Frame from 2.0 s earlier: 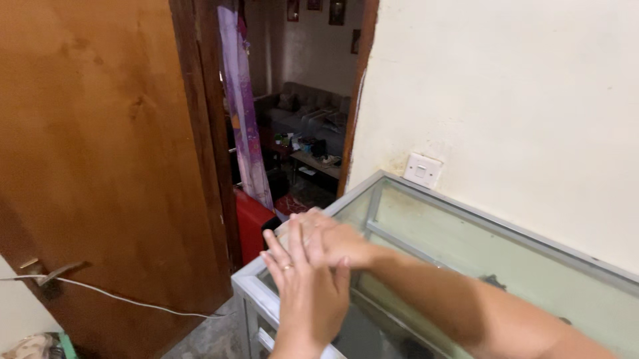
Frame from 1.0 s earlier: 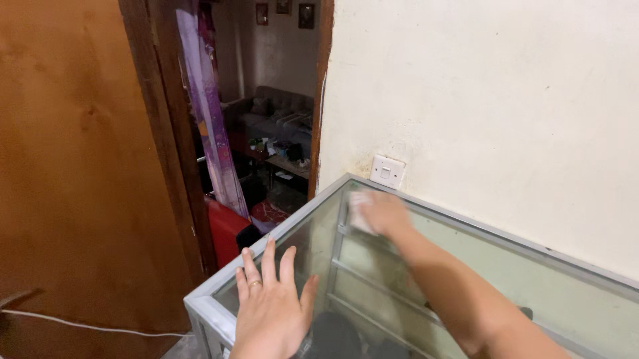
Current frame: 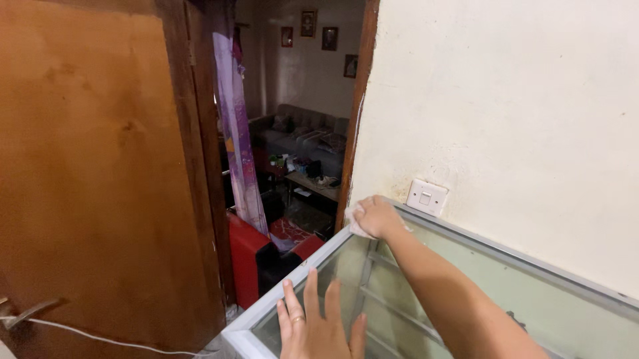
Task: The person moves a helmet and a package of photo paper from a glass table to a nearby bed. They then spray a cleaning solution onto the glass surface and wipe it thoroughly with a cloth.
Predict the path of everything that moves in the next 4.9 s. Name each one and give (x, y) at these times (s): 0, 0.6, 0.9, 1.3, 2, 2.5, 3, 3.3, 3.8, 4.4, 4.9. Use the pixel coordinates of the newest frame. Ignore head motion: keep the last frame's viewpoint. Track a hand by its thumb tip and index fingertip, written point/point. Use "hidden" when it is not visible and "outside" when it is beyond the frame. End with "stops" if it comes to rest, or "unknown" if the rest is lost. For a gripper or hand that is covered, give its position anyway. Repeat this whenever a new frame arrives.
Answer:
beige checked cleaning cloth: (358, 223) (313, 290) outside (358, 288) (552, 357) (601, 312) (428, 242) (372, 214) (488, 227) (444, 237) (394, 219)
left hand: (359, 320)/(329, 279) (334, 299)/(295, 265) (274, 279)/(252, 248) (247, 277)/(231, 248) (323, 289)/(299, 257) (331, 301)/(303, 265) (327, 302)/(300, 261) (325, 304)/(299, 265) (327, 303)/(299, 265) (325, 302)/(298, 270) (328, 300)/(299, 260)
right hand: (356, 212)/(358, 203) (292, 346)/(280, 297) outside (350, 285)/(352, 253) (562, 344)/(559, 312) (513, 271)/(582, 278) (389, 214)/(411, 211) (376, 208)/(380, 199) (440, 202)/(450, 196) (446, 238)/(448, 217) (396, 216)/(411, 214)

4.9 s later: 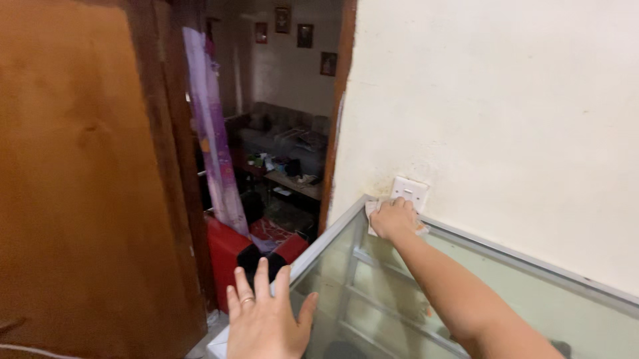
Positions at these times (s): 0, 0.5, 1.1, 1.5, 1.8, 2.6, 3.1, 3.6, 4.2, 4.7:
beige checked cleaning cloth: (373, 214) (311, 256) (432, 261) (333, 324) (449, 358) outside (410, 294) outside outside outside
left hand: (313, 297)/(283, 260) (308, 285)/(276, 253) (304, 281)/(272, 253) (302, 277)/(272, 253) (301, 278)/(272, 255) (289, 277)/(269, 257) (294, 276)/(272, 256) (301, 279)/(275, 258) (288, 275)/(263, 263) (407, 309)/(380, 269)
right hand: (375, 211)/(389, 208) (318, 266)/(309, 245) (423, 254)/(427, 234) (339, 346)/(327, 302) outside/(433, 321) outside (398, 288)/(402, 261) outside/(521, 345) outside outside

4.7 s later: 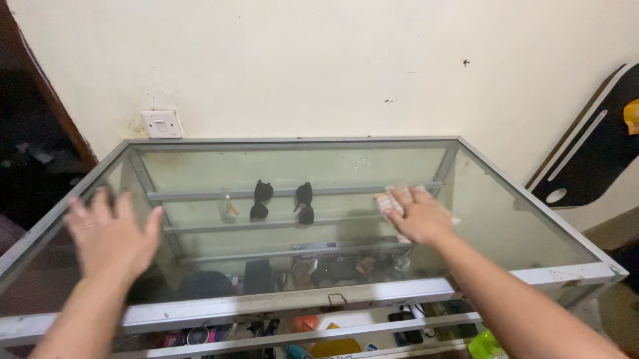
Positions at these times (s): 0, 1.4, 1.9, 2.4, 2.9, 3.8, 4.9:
beige checked cleaning cloth: (392, 210) (473, 195) (333, 201) (304, 152) (362, 149) (386, 119) (450, 148)
left hand: (157, 210)/(125, 192) (298, 191)/(280, 182) (295, 190)/(277, 182) (296, 190)/(279, 184) (295, 196)/(280, 188) (292, 204)/(278, 201) (287, 212)/(277, 210)
right hand: (387, 212)/(393, 189) (461, 191)/(475, 177) (337, 204)/(329, 180) (310, 154)/(304, 141) (363, 149)/(359, 137) (399, 121)/(400, 114) (450, 154)/(450, 146)

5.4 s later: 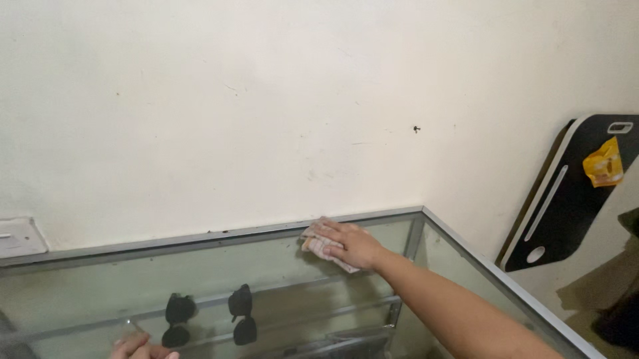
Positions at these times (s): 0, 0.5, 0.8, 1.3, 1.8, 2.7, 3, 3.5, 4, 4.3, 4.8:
beige checked cleaning cloth: (324, 247) (434, 217) (345, 252) (474, 253) (372, 314) outside outside outside outside outside (464, 357)
left hand: (172, 348)/(159, 350) (167, 344)/(153, 344) (169, 344)/(155, 343) (181, 344)/(169, 342) (175, 348)/(164, 349) (172, 343)/(161, 347) (172, 344)/(160, 347) (174, 339)/(159, 344) (175, 339)/(165, 344) (182, 342)/(173, 345) (185, 350)/(178, 350)
right hand: (326, 250)/(317, 227) (439, 227)/(438, 211) (356, 248)/(353, 228) (473, 258)/(475, 248) (376, 319)/(376, 281) outside/(487, 326) outside/(601, 341) outside/(571, 352) outside/(554, 349) outside/(499, 338) outside/(467, 324)

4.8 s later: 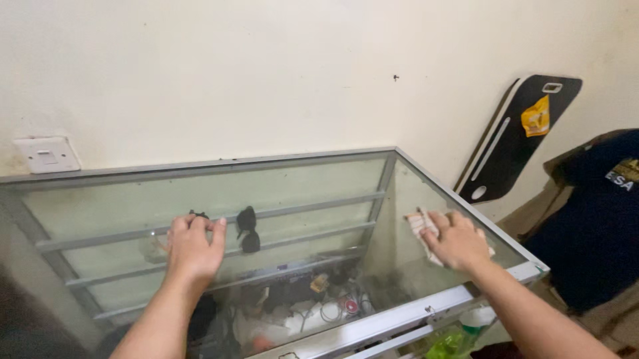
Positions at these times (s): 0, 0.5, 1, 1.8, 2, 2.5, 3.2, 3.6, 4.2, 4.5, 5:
beige checked cleaning cloth: (424, 232) (289, 252) (367, 192) (331, 172) (271, 173) (200, 183) (187, 184) (308, 168) (275, 174) (255, 167) (203, 187)
left hand: (221, 223)/(212, 227) (220, 225)/(210, 228) (223, 224)/(212, 227) (233, 226)/(218, 229) (231, 225)/(216, 228) (221, 226)/(206, 231) (222, 228)/(206, 231) (225, 224)/(210, 229) (218, 224)/(204, 229) (220, 222)/(205, 226) (211, 224)/(197, 228)
right hand: (420, 231)/(428, 213) (297, 255)/(291, 223) (359, 190)/(368, 174) (328, 169)/(338, 160) (273, 170)/(283, 159) (201, 179)/(200, 166) (195, 177)/(192, 166) (263, 170)/(276, 157) (274, 172)/(276, 160) (258, 163)/(254, 155) (202, 185)/(195, 170)

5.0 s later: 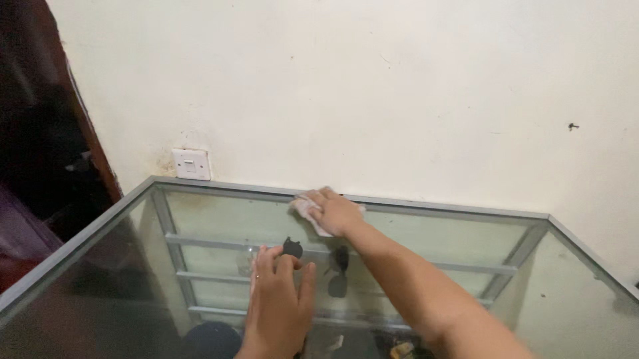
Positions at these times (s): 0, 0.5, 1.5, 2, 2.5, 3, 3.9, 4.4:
beige checked cleaning cloth: (310, 211) (459, 205) (557, 232) (474, 278) (540, 270) outside outside outside
left hand: (311, 267)/(296, 265) (314, 270)/(302, 268) (288, 271)/(281, 269) (288, 268)/(276, 269) (293, 271)/(281, 270) (299, 272)/(288, 270) (301, 269)/(290, 267) (298, 260)/(287, 260)
right hand: (310, 210)/(307, 192) (458, 201)/(464, 198) (567, 233)/(572, 222) (481, 300)/(476, 267) (535, 262)/(540, 243) (579, 357)/(567, 315) outside/(618, 331) outside

